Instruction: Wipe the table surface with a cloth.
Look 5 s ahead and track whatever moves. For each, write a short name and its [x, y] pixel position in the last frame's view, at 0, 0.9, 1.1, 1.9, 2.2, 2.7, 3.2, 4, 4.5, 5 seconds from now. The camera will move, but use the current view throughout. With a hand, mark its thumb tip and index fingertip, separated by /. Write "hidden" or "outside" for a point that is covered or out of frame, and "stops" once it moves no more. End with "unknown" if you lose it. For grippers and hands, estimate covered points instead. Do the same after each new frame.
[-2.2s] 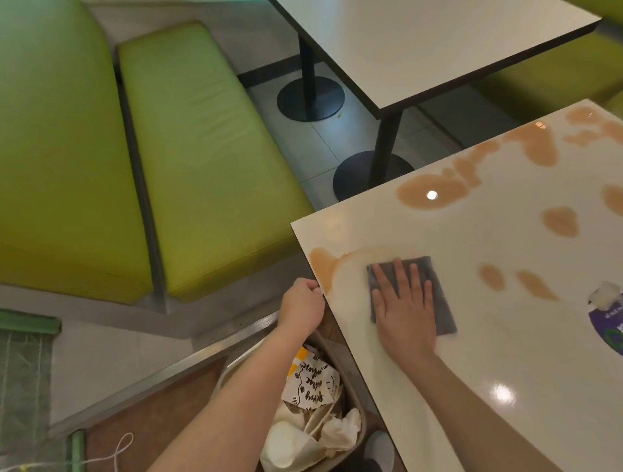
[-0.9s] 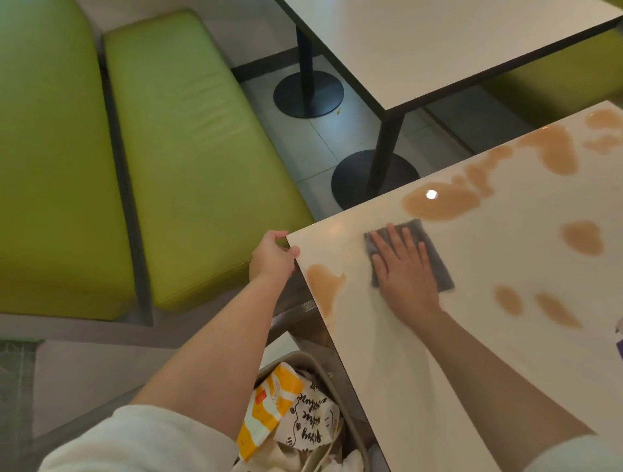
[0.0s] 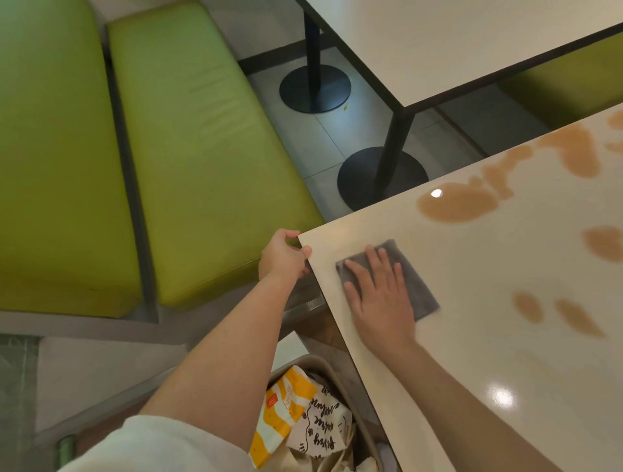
gray cleaning cloth: [386, 285] [380, 253] [363, 238] [356, 248] [377, 277] [418, 317] [494, 356] [622, 470] outside outside
left hand: [307, 247]/[300, 236] [306, 248]/[300, 236] [307, 246]/[300, 235] [286, 240]/[294, 242] [309, 254]/[300, 245] [351, 277]/[315, 258] [402, 324]/[351, 292] [544, 464]/[566, 452] outside outside
right hand: [353, 281]/[352, 262] [347, 241]/[351, 218] [331, 232]/[328, 211] [326, 240]/[323, 218] [347, 268]/[348, 243] [384, 308]/[386, 277] [459, 349]/[458, 312] outside/[569, 419] outside outside

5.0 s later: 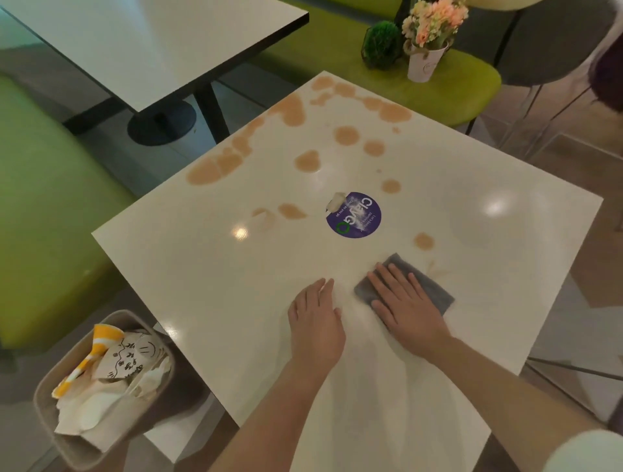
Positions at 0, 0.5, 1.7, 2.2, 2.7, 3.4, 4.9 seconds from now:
gray cleaning cloth: [403, 293] [435, 262] [417, 238] [430, 214] [414, 184] [385, 189] [385, 212]
left hand: [337, 319]/[331, 287] [362, 284]/[338, 265] [356, 262]/[330, 241] [343, 237]/[321, 234] [335, 240]/[304, 230] stops
right hand: [378, 300]/[375, 270] [411, 267]/[404, 242] [397, 249]/[385, 229] [413, 225]/[398, 204] [402, 195]/[382, 184] [372, 197]/[353, 186] [373, 217]/[357, 206]

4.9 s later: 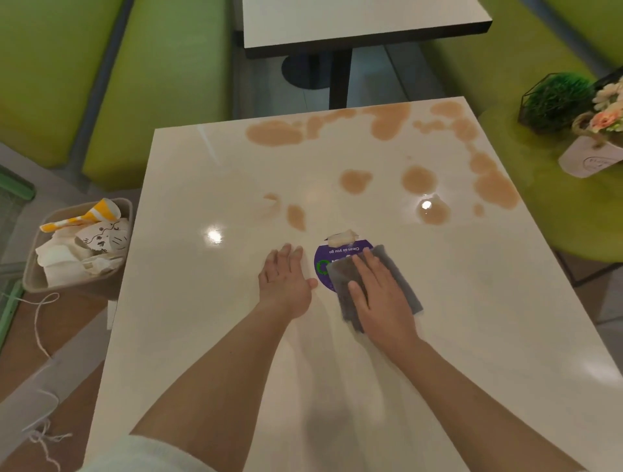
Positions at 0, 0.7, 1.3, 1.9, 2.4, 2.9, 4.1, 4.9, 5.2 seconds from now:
gray cleaning cloth: [374, 286] [364, 282] [370, 276] [336, 288] [328, 297] [361, 282] [426, 257] [426, 237] [450, 226]
left hand: [309, 273]/[293, 242] [310, 273]/[293, 242] [312, 273]/[296, 243] [294, 267]/[296, 242] [283, 264]/[293, 238] [281, 262]/[295, 243] [354, 254]/[358, 221] [379, 232]/[374, 211] [379, 233]/[375, 212]
right hand: [353, 281]/[356, 258] [351, 272]/[352, 259] [358, 264]/[355, 254] [321, 276]/[320, 263] [311, 294]/[312, 273] [345, 279]/[345, 258] [411, 257]/[410, 236] [414, 233]/[413, 212] [438, 217]/[445, 200]

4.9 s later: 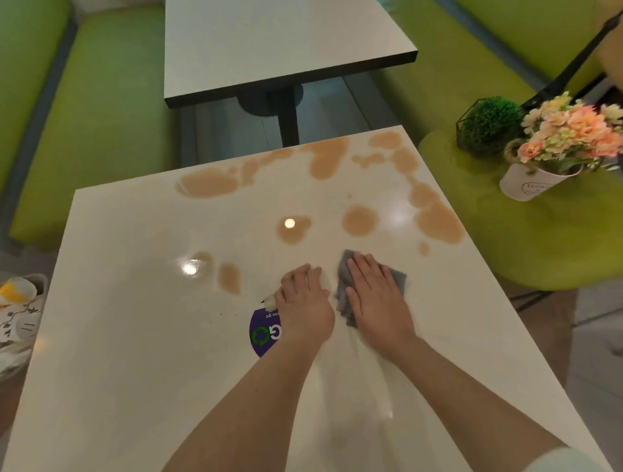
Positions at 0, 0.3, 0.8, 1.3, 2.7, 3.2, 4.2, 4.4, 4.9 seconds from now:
gray cleaning cloth: [369, 287] [395, 271] [402, 293] [445, 244] [426, 207] [405, 232] [386, 232] [374, 217] [370, 238]
left hand: [320, 286]/[314, 262] [320, 287]/[315, 263] [320, 280]/[311, 269] [335, 251]/[326, 244] [335, 249]/[326, 245] [334, 250]/[326, 245] [330, 250]/[327, 246] [330, 249]/[326, 245] [322, 247]/[319, 238]
right hand: [355, 286]/[355, 258] [379, 265]/[388, 241] [376, 292]/[389, 261] [430, 235]/[448, 220] [407, 203]/[415, 184] [388, 233]/[386, 211] [375, 227]/[361, 210] [358, 212]/[356, 193] [353, 237]/[351, 214]

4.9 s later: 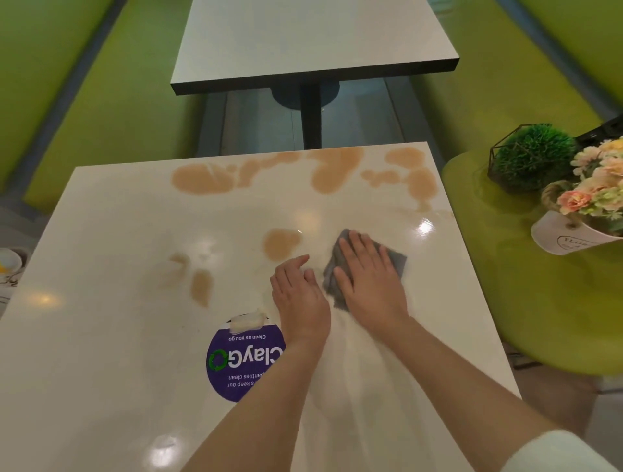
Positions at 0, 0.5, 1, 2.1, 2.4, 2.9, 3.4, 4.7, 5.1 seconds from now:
gray cleaning cloth: [362, 270] [332, 295] [289, 271] [300, 241] [253, 258] [220, 261] [212, 273] [308, 350] [340, 331]
left hand: [305, 272]/[305, 260] [248, 303]/[249, 296] [248, 306]/[236, 305] [211, 302]/[212, 307] [133, 296]/[147, 305] [104, 336]/[132, 309] [99, 318]/[113, 281] [240, 357]/[252, 319] [241, 353]/[256, 326]
right hand: [342, 267]/[346, 238] [302, 301]/[314, 262] [264, 273]/[263, 243] [274, 236]/[288, 212] [226, 259]/[232, 231] [196, 259]/[203, 232] [188, 270]/[199, 242] [280, 348]/[296, 310] [311, 329]/[321, 293]

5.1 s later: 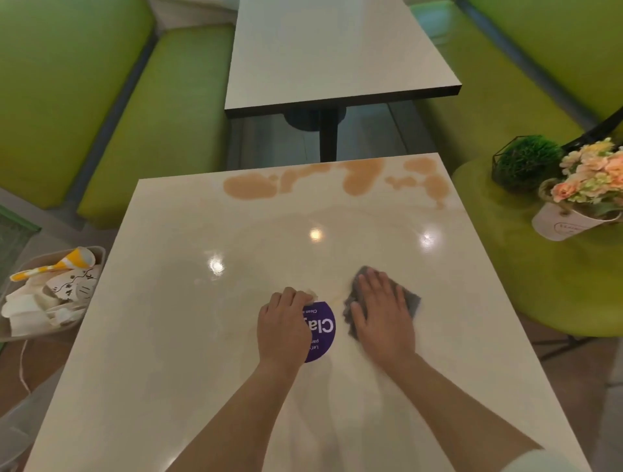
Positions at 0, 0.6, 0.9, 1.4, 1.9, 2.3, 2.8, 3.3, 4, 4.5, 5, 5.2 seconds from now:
gray cleaning cloth: [380, 304] [369, 321] [397, 276] [428, 239] [427, 227] [434, 197] [414, 202] [404, 205] [397, 184] [411, 194] [417, 197] [412, 184]
left hand: [298, 324]/[309, 302] [299, 310]/[307, 305] [328, 273]/[318, 281] [349, 226]/[354, 227] [336, 195]/[334, 183] [332, 189]/[329, 187] [333, 188]/[328, 183] [334, 189]/[327, 182] [336, 189]/[327, 178] [335, 188]/[327, 181] stops
right hand: [356, 302]/[361, 275] [347, 325]/[342, 294] [370, 274]/[385, 248] [410, 233]/[419, 215] [410, 222]/[417, 204] [419, 189]/[429, 175] [392, 196]/[408, 176] [388, 203]/[382, 185] [383, 177]/[383, 161] [397, 192]/[395, 174] [400, 197]/[402, 177] [393, 179]/[405, 162]

